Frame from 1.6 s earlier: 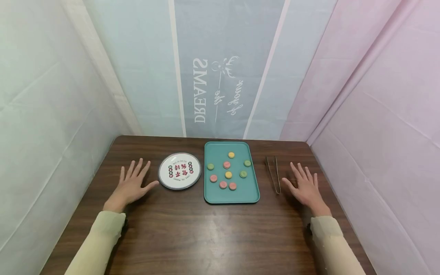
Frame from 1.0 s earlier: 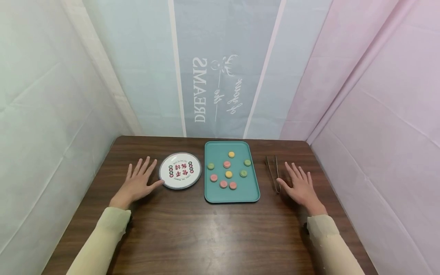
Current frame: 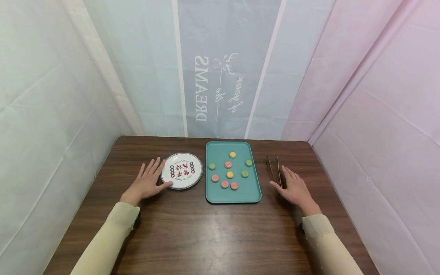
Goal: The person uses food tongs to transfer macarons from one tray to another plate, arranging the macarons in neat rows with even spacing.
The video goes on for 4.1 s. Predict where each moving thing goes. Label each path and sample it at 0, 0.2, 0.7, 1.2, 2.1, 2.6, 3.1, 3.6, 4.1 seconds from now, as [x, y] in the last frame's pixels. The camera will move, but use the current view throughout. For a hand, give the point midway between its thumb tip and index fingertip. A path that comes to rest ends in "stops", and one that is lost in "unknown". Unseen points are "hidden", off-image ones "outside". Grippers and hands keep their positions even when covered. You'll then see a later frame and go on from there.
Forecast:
metal food tongs: [275, 173] [275, 173] [275, 173] [276, 173] [277, 172] [278, 171] [279, 169] [276, 166] [271, 163]

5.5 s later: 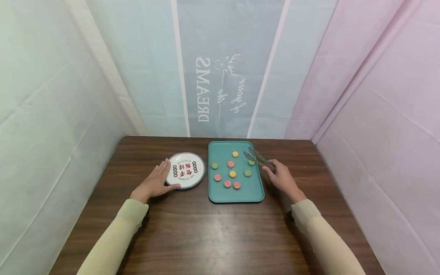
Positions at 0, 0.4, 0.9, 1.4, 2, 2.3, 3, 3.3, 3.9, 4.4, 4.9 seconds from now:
metal food tongs: [261, 160] [257, 160] [254, 159] [251, 159] [248, 158] [248, 157] [247, 157] stops
right hand: [269, 166] [266, 165] [262, 165] [259, 163] [256, 163] [256, 162] [254, 161] [254, 161] [255, 157] stops

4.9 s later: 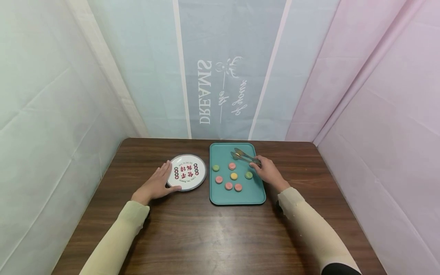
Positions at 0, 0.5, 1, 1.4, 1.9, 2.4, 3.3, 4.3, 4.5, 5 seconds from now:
metal food tongs: [247, 158] [246, 160] [246, 159] [243, 157] [239, 157] [235, 158] [229, 161] [220, 163] [218, 163] [215, 164]
yellow macaron: [237, 155] [236, 157] [235, 155] [233, 154] [228, 154] [223, 155] [217, 158] [209, 161] [207, 162] [203, 163]
right hand: [255, 162] [253, 165] [254, 163] [252, 161] [248, 161] [244, 163] [236, 166] [228, 168] [226, 169] [222, 169]

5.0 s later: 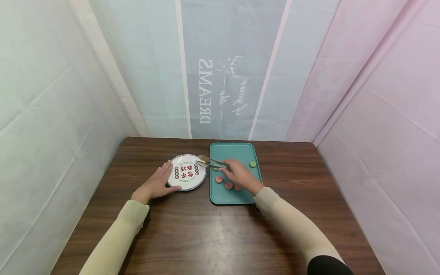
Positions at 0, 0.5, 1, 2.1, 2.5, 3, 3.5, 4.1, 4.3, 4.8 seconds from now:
metal food tongs: [214, 163] [209, 162] [205, 161] [199, 161] [196, 162] [193, 163] stops
yellow macaron: [203, 162] [198, 161] [194, 161] [188, 160] [185, 161] [183, 162] stops
right hand: [222, 168] [217, 166] [214, 165] [206, 165] [203, 166] [201, 166] stops

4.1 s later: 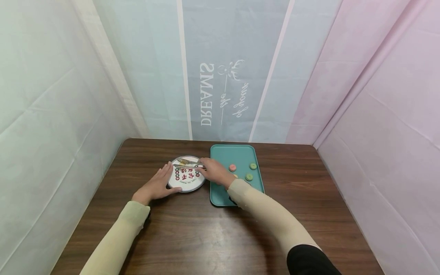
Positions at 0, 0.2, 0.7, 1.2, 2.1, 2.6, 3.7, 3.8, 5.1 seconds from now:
metal food tongs: [191, 164] [191, 164] [191, 164] [191, 163] [201, 160] [209, 158] [225, 160] [227, 161] [229, 169]
right hand: [199, 168] [198, 168] [198, 167] [198, 167] [209, 165] [217, 162] [233, 166] [234, 168] [236, 174]

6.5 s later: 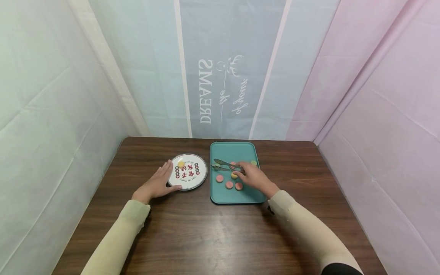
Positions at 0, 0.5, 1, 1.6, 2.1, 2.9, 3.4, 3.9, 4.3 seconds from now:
metal food tongs: [228, 167] [228, 167] [228, 166] [227, 164] [226, 164] [219, 163] [215, 163] [210, 162] [207, 162]
green macaron: [217, 166] [217, 166] [217, 164] [216, 163] [215, 163] [208, 162] [204, 162] [199, 161] [196, 161]
right hand: [236, 171] [237, 171] [237, 170] [236, 169] [233, 170] [228, 167] [224, 168] [220, 166] [216, 165]

